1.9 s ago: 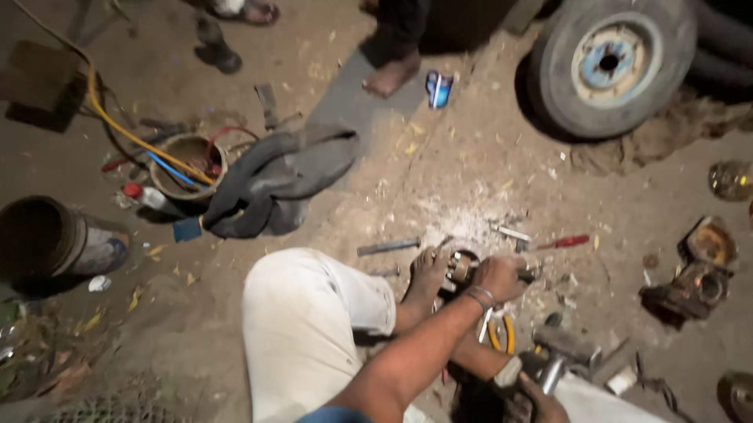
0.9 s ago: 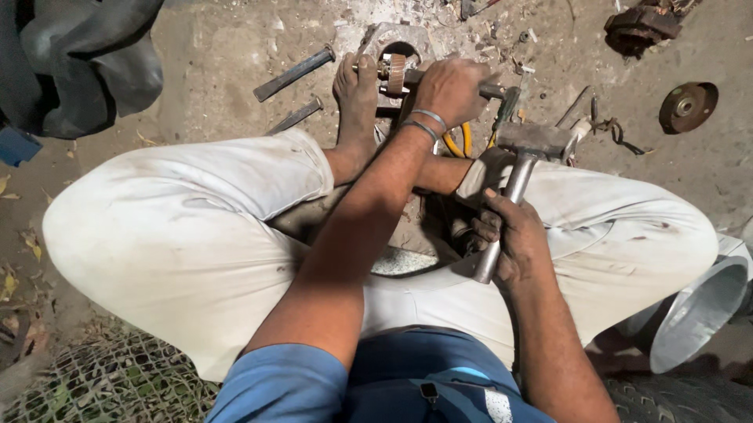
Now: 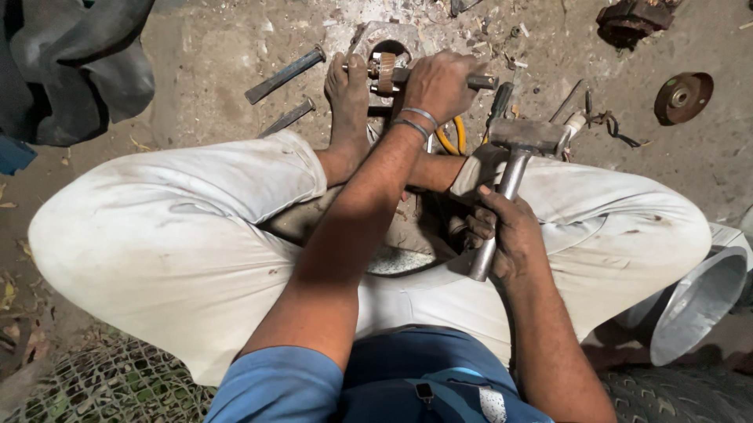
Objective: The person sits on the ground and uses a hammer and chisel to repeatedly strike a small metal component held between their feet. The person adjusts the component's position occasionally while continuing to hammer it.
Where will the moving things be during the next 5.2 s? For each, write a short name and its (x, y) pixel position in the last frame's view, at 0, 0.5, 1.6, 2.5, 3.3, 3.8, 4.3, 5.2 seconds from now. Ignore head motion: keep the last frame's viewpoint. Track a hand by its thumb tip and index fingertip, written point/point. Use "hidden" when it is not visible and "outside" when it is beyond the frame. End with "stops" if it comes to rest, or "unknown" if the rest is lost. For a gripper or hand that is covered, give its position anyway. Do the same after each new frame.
steel sledge hammer with metal handle: (511, 180) (500, 183) hidden (517, 183) (493, 187) (515, 194) (502, 197) (532, 201)
dark steel chisel: (444, 79) (442, 85) (451, 73) (448, 75) (376, 50) (437, 103) (430, 97) (427, 89)
left hand: (464, 84)/(472, 74) (467, 89)/(469, 80) (470, 81)/(480, 60) (471, 79)/(478, 61) (406, 46)/(394, 29) (463, 114)/(477, 102) (458, 110)/(470, 93) (455, 91)/(453, 87)
right hand: (485, 190)/(492, 200) (475, 190)/(483, 201) outside (484, 195)/(492, 206) (460, 198)/(465, 208) (481, 200)/(486, 214) (469, 209)/(477, 215) (742, 252)/(738, 258)

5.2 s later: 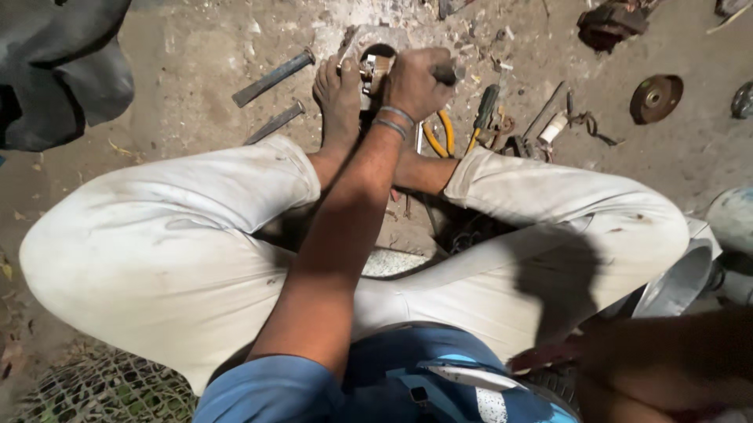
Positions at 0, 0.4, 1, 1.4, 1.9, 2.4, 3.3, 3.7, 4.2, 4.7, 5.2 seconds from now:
steel sledge hammer with metal handle: (528, 179) (541, 180) (510, 177) (623, 171) (504, 142) (559, 140) (470, 176) (472, 173) (474, 177) (501, 173) (496, 173)
dark steel chisel: (424, 73) (422, 72) (420, 87) (418, 70) (419, 80) (415, 75) (333, 83) (339, 69) (347, 45) (424, 85) (424, 84)
left hand: (451, 74)/(449, 70) (455, 75)/(449, 74) (441, 92)/(449, 79) (441, 75)/(442, 61) (441, 76)/(436, 70) (431, 75)/(435, 62) (352, 92)/(356, 49) (357, 80)/(361, 47) (373, 46)/(357, 39) (444, 95)/(456, 86) (445, 92)/(458, 79)
right hand: (722, 217)/(719, 224) (498, 189)/(500, 197) (475, 190)/(483, 199) (560, 185)/(571, 199) (472, 164)/(479, 173) (493, 122)/(502, 138) (438, 195)/(440, 201) (439, 192)/(441, 198) (443, 191)/(450, 199) (469, 184)/(478, 194) (465, 186)/(474, 195)

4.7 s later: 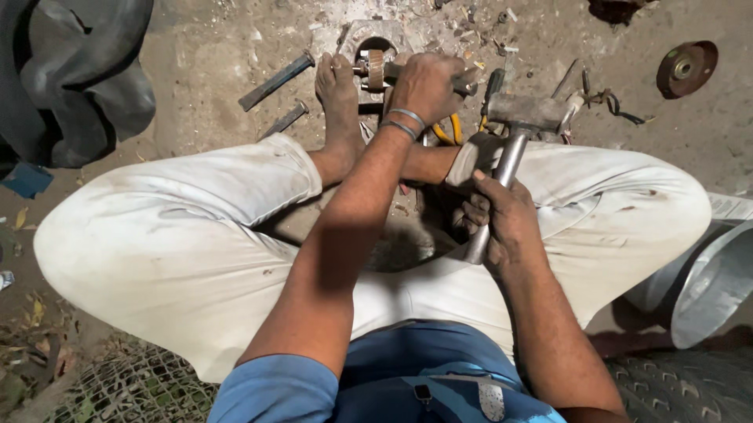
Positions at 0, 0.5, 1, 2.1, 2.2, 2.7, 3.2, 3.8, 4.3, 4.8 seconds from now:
steel sledge hammer with metal handle: (509, 161) (504, 161) (500, 162) hidden hidden (582, 148) (515, 146) (509, 152) (590, 179) (561, 162)
dark steel chisel: (429, 80) (430, 79) (435, 75) (436, 61) (437, 64) (433, 68) (339, 84) (341, 75) (431, 69) (437, 78)
left hand: (450, 89)/(462, 79) (452, 85)/(464, 72) (457, 82)/(466, 64) (461, 59)/(465, 40) (462, 65)/(468, 42) (461, 71)/(465, 57) (370, 93)/(363, 40) (369, 82)/(368, 42) (465, 75)/(466, 66) (456, 80)/(478, 70)
right hand: (477, 174)/(487, 184) (473, 176)/(483, 185) (471, 177)/(480, 186) (702, 166)/(716, 180) (680, 153)/(690, 164) (531, 174)/(541, 183) (482, 170)/(488, 178) (479, 172)/(484, 184) (515, 172)/(515, 182) (507, 169)/(506, 179)

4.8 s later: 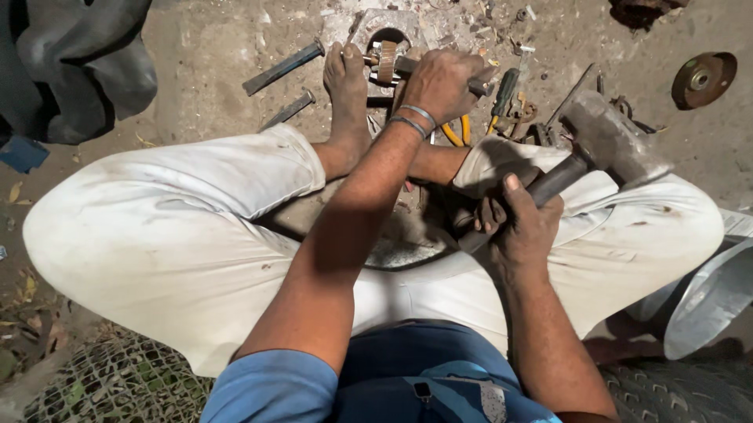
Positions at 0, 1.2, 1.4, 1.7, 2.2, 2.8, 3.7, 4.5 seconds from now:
steel sledge hammer with metal handle: (567, 172) (630, 169) (645, 169) (537, 169) (505, 158) (506, 164) (510, 167) (514, 166)
dark steel chisel: (444, 76) (450, 54) (450, 58) (447, 57) (352, 70) (359, 66) (448, 76) (448, 71)
left hand: (463, 80)/(486, 71) (471, 53)/(473, 33) (474, 54)/(475, 44) (472, 50)/(477, 29) (382, 74)/(380, 32) (393, 65)/(392, 28) (475, 82)/(486, 68) (473, 75)/(482, 58)
right hand: (513, 176)/(510, 185) (686, 178)/(689, 190) (595, 103)/(596, 118) (499, 189)/(506, 201) (477, 170)/(483, 183) (476, 176)/(482, 187) (480, 177)/(486, 190) (483, 178)/(491, 190)

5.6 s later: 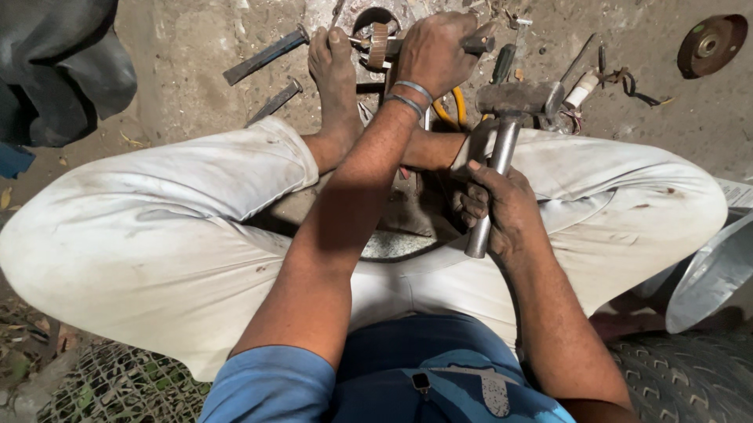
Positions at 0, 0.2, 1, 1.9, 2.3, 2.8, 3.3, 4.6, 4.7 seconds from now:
steel sledge hammer with metal handle: (504, 149) (504, 150) hidden hidden (542, 144) (504, 141) (515, 145) (708, 185) (696, 173)
dark steel chisel: (440, 46) (441, 46) (447, 45) (439, 38) (442, 43) outside (428, 48) (428, 40) (428, 41)
left hand: (470, 48)/(472, 33) (469, 50)/(473, 35) (474, 36)/(474, 25) (463, 40)/(468, 12) (462, 43)/(466, 26) outside (462, 47)/(466, 39) (462, 17)/(442, 28) (461, 20)/(444, 25)
right hand: (475, 164)/(482, 174) (475, 164)/(482, 174) (726, 120)/(719, 152) unknown

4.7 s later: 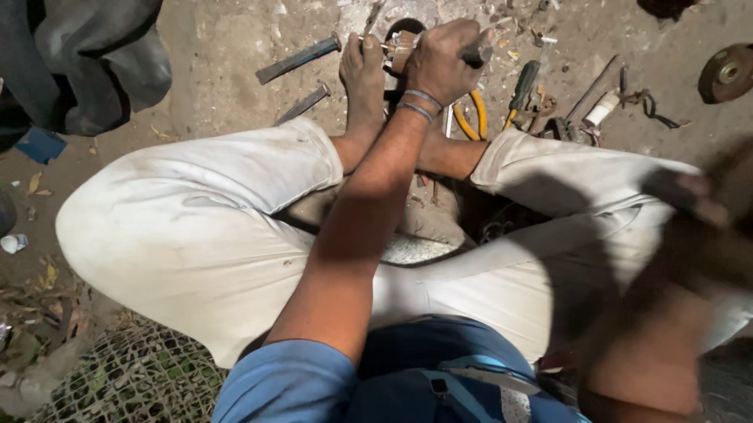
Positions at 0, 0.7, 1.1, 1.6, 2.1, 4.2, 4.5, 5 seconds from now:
steel sledge hammer with metal handle: (712, 200) (543, 150) (524, 142) (533, 127) (526, 127) (643, 205) (627, 192) (607, 183)
dark steel chisel: (453, 56) outside (345, 60) (366, 36) (375, 37) (424, 8) (482, 73) (465, 77)
small motor rotor with shaft: (402, 53) (402, 53) (388, 48) (386, 41) hidden hidden (404, 63) (404, 63)
left hand: (487, 39)/(470, 42) outside (385, 54)/(390, 9) (396, 27)/(394, 14) (397, 14)/(396, 17) (452, 6)/outside (507, 84)/(520, 76) (495, 80)/(511, 73)
right hand: (658, 156)/(661, 170) (506, 164)/(511, 179) (493, 151)/(497, 163) (501, 135)/(504, 147) (497, 136)/(500, 146) (585, 186)/(574, 192) (567, 182)/(565, 193) (555, 181)/(553, 189)

